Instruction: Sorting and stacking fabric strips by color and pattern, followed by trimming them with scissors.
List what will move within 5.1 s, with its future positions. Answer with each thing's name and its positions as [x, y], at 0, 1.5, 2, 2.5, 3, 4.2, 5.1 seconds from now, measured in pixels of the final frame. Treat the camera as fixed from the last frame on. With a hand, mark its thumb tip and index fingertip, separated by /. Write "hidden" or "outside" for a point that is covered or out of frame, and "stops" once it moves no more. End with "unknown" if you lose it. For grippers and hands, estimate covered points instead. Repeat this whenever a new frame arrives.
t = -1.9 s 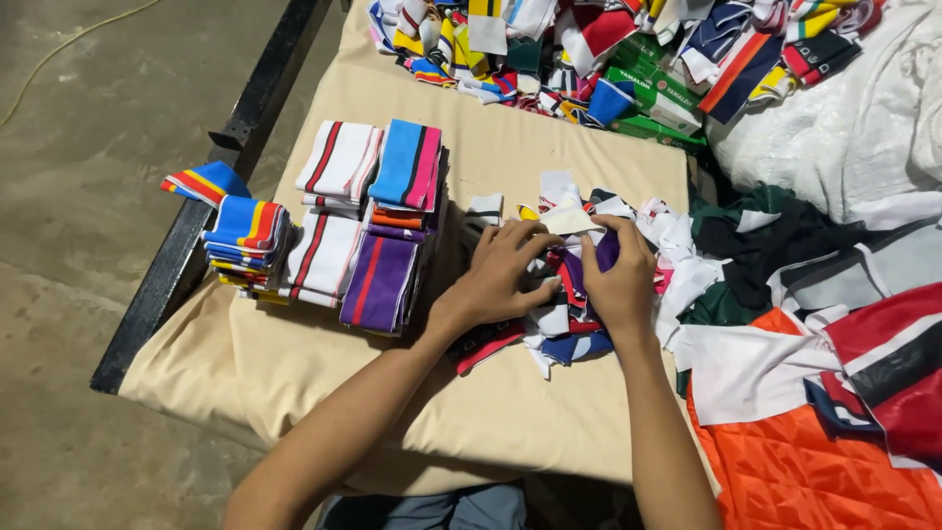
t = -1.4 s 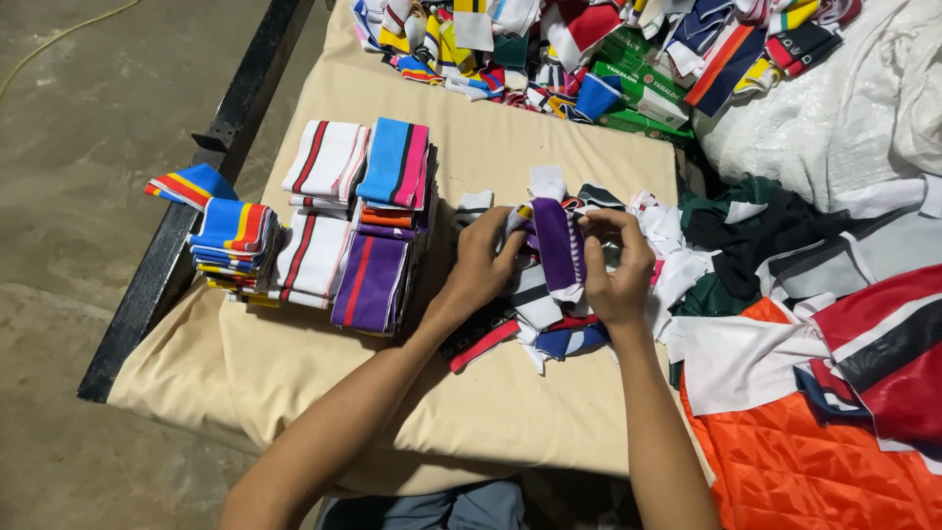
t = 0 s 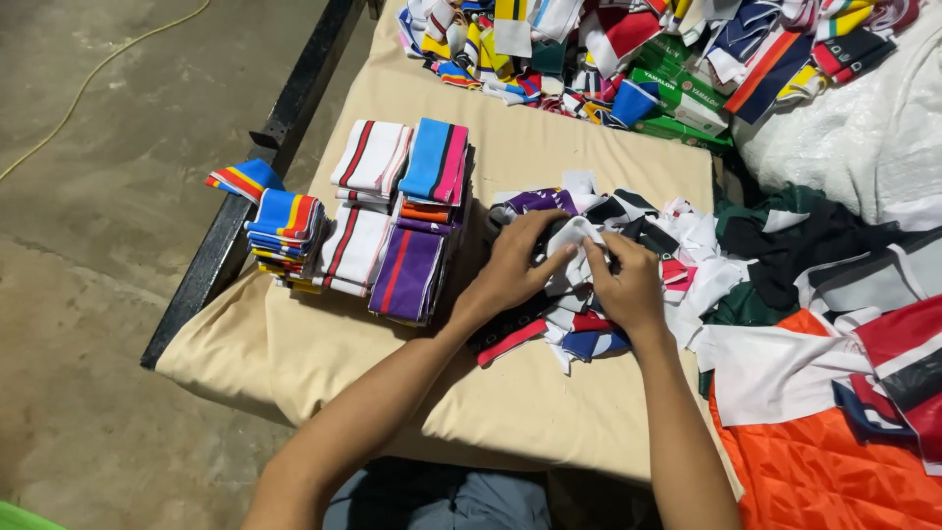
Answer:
black and red strip with white symbols: [509, 333] [509, 333] [509, 333] [509, 333] [509, 333] [566, 288] [601, 267]
purple strip with white pattern: [542, 202] [543, 209] [601, 207] [556, 209] [580, 217] stops
white strip with black stripes: [575, 244] [574, 239] [606, 251] [568, 276] [604, 262] hidden hidden
left hand: [577, 249]/[572, 216] [572, 253]/[542, 223] [592, 236]/[599, 221] [547, 287]/[537, 265] [591, 282]/[595, 278] [586, 270]/[569, 279] [586, 271]/[582, 248]
right hand: [587, 238]/[587, 255] [593, 239]/[594, 238] [613, 250]/[620, 226] [567, 300]/[577, 216] [614, 279]/[605, 240] [596, 267]/[598, 242] [632, 247]/[656, 194]

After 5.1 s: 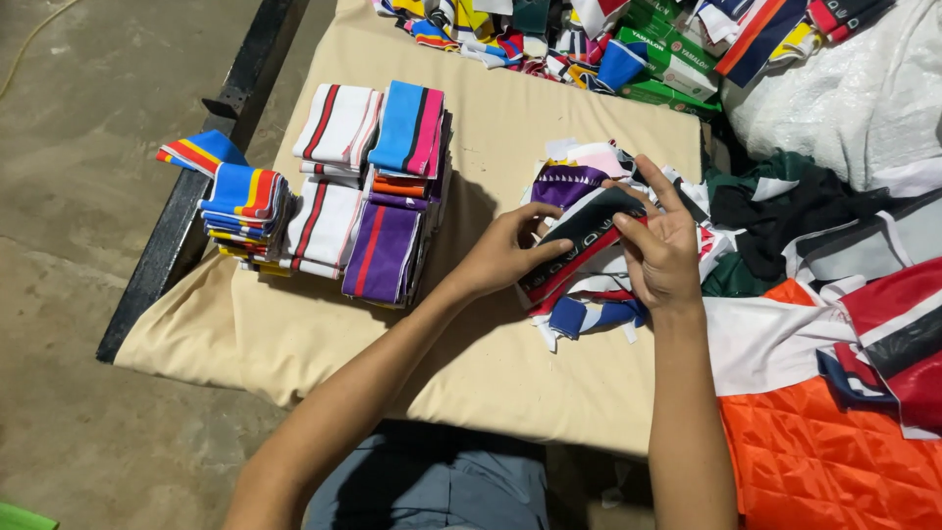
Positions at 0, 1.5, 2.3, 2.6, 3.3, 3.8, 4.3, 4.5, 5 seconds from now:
black and red strip with white symbols: [578, 244] [593, 223] [565, 241] [548, 252] [509, 284] [504, 279] [528, 307] [527, 276] [532, 241]
left hand: [566, 246]/[562, 221] [572, 253]/[571, 257] [554, 277]/[551, 278] [502, 329]/[502, 338] [501, 304]/[515, 318] [512, 280]/[518, 295] [519, 323]/[533, 319] [508, 320]/[520, 321] [488, 308]/[487, 300]
right hand: [613, 220]/[639, 163] [562, 257]/[578, 236] [614, 200]/[619, 188] [621, 143]/[631, 131] [545, 238]/[546, 213] [507, 325]/[497, 290] [557, 250]/[537, 257] [551, 225]/[540, 225] [582, 205]/[577, 197]

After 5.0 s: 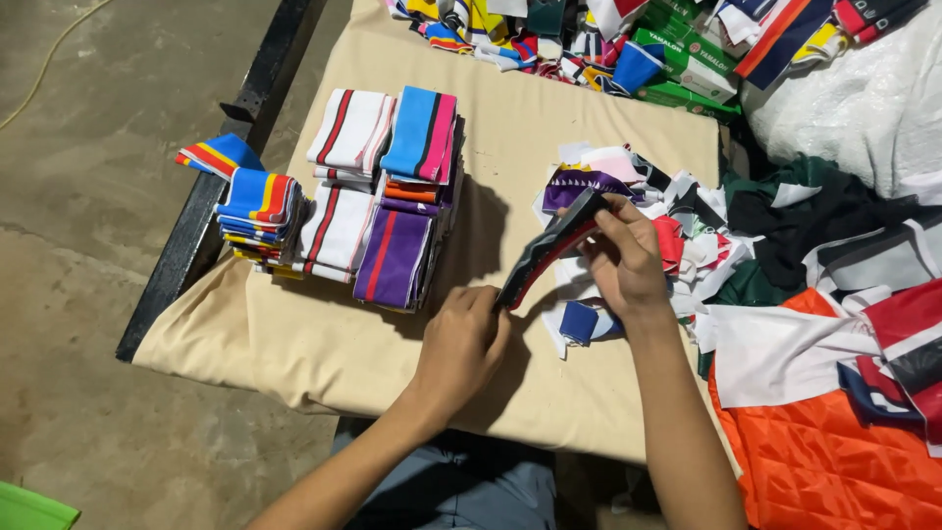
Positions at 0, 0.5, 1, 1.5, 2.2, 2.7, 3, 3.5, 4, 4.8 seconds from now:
black and red strip with white symbols: [548, 247] [515, 264] [512, 284] [533, 284] [530, 284] [514, 308] [526, 313] [525, 298] [463, 314] [325, 225]
left hand: [501, 312]/[500, 304] [477, 333]/[473, 316] [464, 342]/[463, 322] [507, 317]/[510, 317] [503, 300]/[502, 312] [509, 301]/[508, 320] [528, 321]/[514, 329] [503, 324]/[498, 315] [450, 345]/[454, 350] [295, 249]/[325, 267]
right hand: [597, 209]/[592, 201] [559, 254]/[552, 238] [566, 249]/[555, 233] [573, 228]/[575, 228] [555, 242]/[551, 217] [541, 276]/[518, 258] [530, 288]/[512, 266] [547, 307]/[531, 287] [470, 282]/[469, 275] [323, 202]/[331, 179]

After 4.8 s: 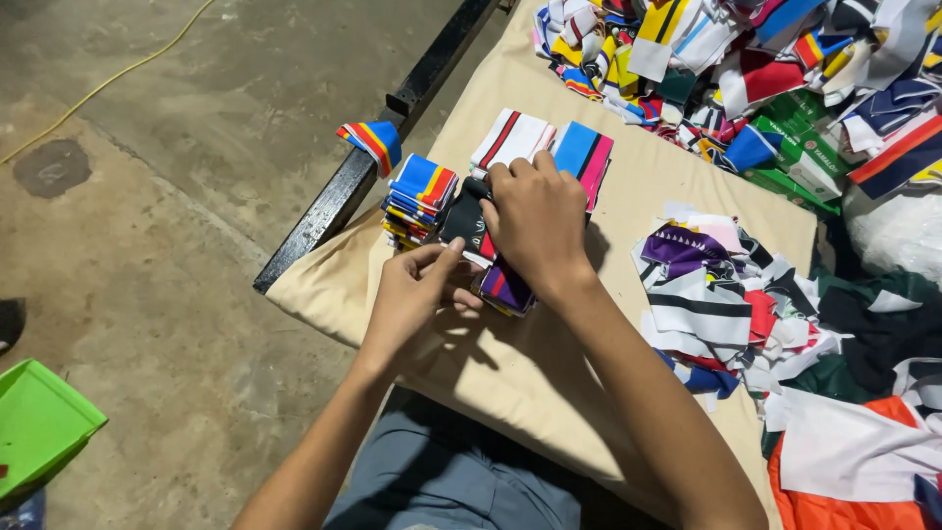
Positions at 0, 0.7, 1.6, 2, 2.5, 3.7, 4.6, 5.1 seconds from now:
yellow strip with purple stripe: hidden hidden hidden [694, 234] [694, 234] [725, 263] [715, 273] [723, 267]
purple strip with white pattern: [680, 247] [680, 247] [680, 247] [694, 259] [697, 260] hidden hidden hidden
left hand: [471, 240]/[479, 261] [456, 267]/[444, 242] [694, 309]/[706, 270] [702, 283]/[703, 269] [681, 258]/[690, 220] [746, 273]/[739, 257] [725, 261]/[731, 269] [735, 286]/[729, 283]
right hand: [485, 205]/[499, 187] [486, 216]/[503, 220] [739, 274]/[761, 269] [749, 275]/[749, 276] [754, 274]/[770, 262] [724, 284]/[752, 271] [733, 278]/[742, 272] [779, 273]/[756, 278]

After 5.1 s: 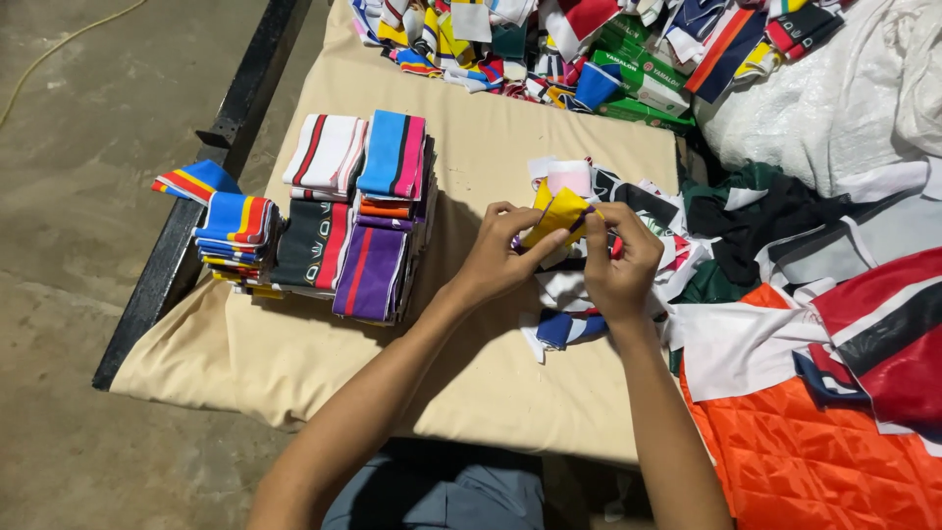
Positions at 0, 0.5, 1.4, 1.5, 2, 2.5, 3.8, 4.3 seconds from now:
yellow strip with purple stripe: [556, 218] [561, 236] [507, 258] [511, 268] [529, 298] [506, 298] [518, 282] [497, 284]
left hand: [566, 234]/[563, 232] [567, 280]/[569, 300] [513, 256]/[523, 258] [524, 270]/[534, 273] [518, 337]/[532, 348] [483, 239]/[508, 269] [512, 289]/[531, 293] [482, 258]/[501, 271]
right hand: [596, 211]/[581, 221] [642, 109]/[611, 149] [540, 213]/[539, 283] [535, 219]/[506, 255] [562, 198]/[554, 210] [509, 276]/[498, 264] [528, 242]/[533, 222] [499, 291]/[501, 282]

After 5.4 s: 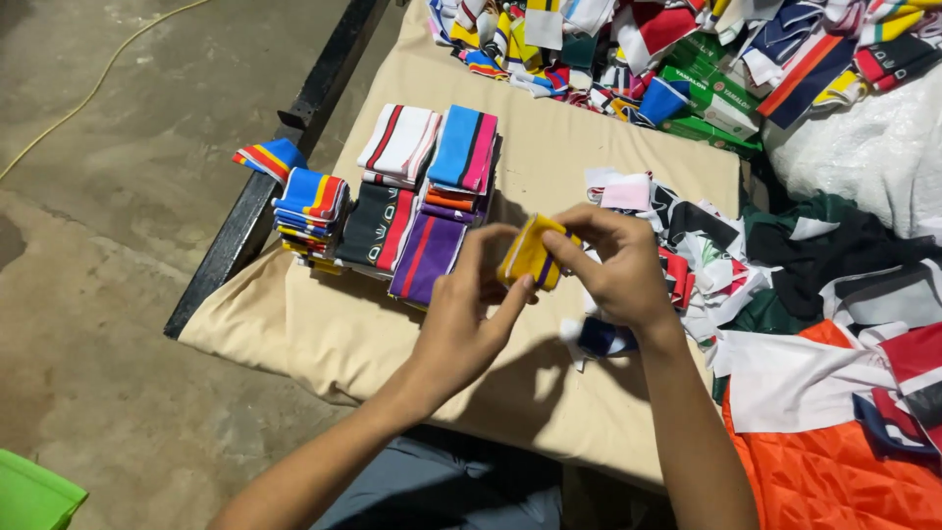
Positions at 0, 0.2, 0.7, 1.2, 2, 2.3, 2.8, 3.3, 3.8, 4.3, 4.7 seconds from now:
yellow strip with purple stripe: [536, 253] [490, 174] [459, 141] [458, 155] [453, 129] [466, 127] [470, 112] [458, 146] stops
left hand: [532, 275]/[523, 226] [482, 196]/[455, 140] [425, 151]/[419, 113] [445, 148]/[461, 148] [435, 159]/[430, 129] [455, 159]/[459, 162] [477, 165]/[476, 141] [445, 141]/[451, 129] [460, 162]/[464, 146] [465, 180]/[462, 174] [463, 178]/[459, 177]
right hand: [543, 237]/[541, 228] [498, 155]/[497, 142] [461, 124]/[454, 108] [441, 187]/[456, 152] [470, 70]/[471, 74] [479, 69]/[477, 68] [475, 89]/[475, 82] [475, 124]/[469, 114] [471, 135]/[473, 119] [468, 127]/[473, 118] [469, 121]/[471, 121]

